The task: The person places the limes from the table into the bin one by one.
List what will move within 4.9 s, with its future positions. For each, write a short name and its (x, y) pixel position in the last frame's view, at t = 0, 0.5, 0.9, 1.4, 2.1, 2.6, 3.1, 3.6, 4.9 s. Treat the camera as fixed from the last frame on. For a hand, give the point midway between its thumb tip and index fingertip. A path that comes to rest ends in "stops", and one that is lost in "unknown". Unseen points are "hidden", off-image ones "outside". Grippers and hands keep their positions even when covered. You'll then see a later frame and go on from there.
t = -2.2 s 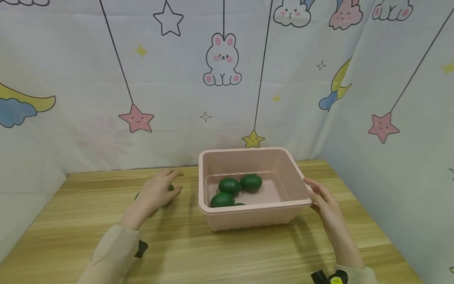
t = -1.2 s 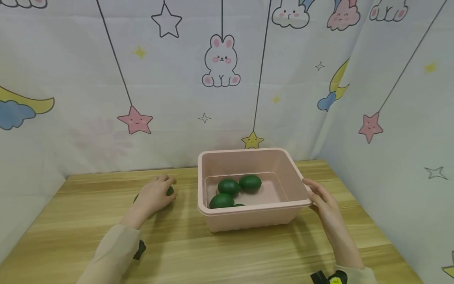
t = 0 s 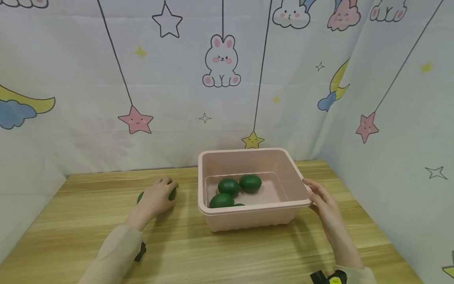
dark green lime: (168, 193) (171, 190) (171, 189) (169, 187) (168, 183) (169, 178) (172, 173) (177, 171) (189, 165)
dark green lime: (145, 200) hidden hidden hidden (155, 204) stops
left hand: (174, 192) (178, 189) (178, 188) (175, 185) (174, 180) (175, 176) (178, 171) (182, 169) (195, 164)

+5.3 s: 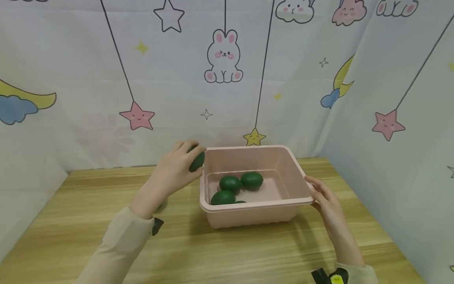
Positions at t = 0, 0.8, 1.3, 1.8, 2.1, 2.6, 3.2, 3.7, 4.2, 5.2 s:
dark green lime: (196, 159) (206, 156) (212, 153) (218, 151) (222, 149) (230, 149) (243, 155) (252, 160) (259, 164) (264, 174)
left hand: (202, 158) (212, 158) (217, 155) (223, 154) (226, 152) (234, 152) (248, 158) (256, 163) (261, 169) (266, 176)

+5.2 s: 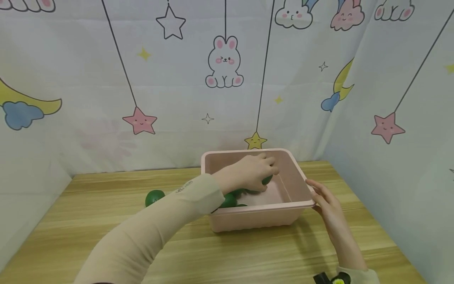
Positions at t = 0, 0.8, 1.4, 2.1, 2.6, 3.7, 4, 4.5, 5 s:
dark green lime: (265, 177) (255, 198) stops
left hand: (267, 179) (267, 182) (261, 175) (250, 171) (240, 171) (221, 175) (216, 175) (203, 171) (193, 170)

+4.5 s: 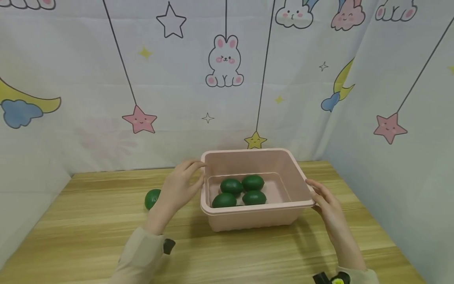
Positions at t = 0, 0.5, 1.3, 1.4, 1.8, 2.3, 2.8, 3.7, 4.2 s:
left hand: (202, 170) (193, 169) (174, 177) (172, 178) (168, 182) (164, 187) (161, 193) stops

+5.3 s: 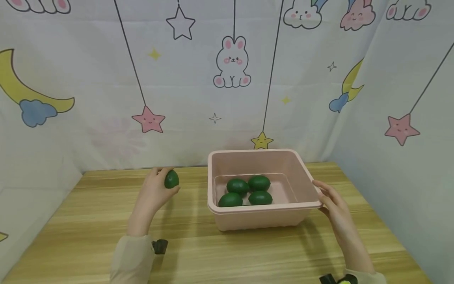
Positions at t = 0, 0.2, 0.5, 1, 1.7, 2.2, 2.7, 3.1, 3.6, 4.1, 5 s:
dark green lime: (170, 179) (172, 177) (174, 174) (178, 170) (187, 164) (196, 159) (205, 155) (213, 153) (224, 152) (236, 152) (253, 156)
left hand: (173, 176) (174, 174) (177, 171) (180, 167) (190, 162) (199, 157) (208, 154) (216, 152) (227, 152) (239, 152) (257, 158)

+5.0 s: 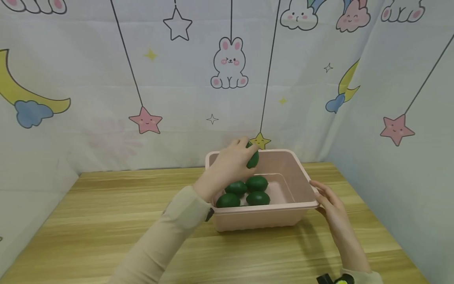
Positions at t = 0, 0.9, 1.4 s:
dark green lime: (250, 156) (269, 172) (275, 182)
left hand: (254, 158) (271, 173) (276, 184)

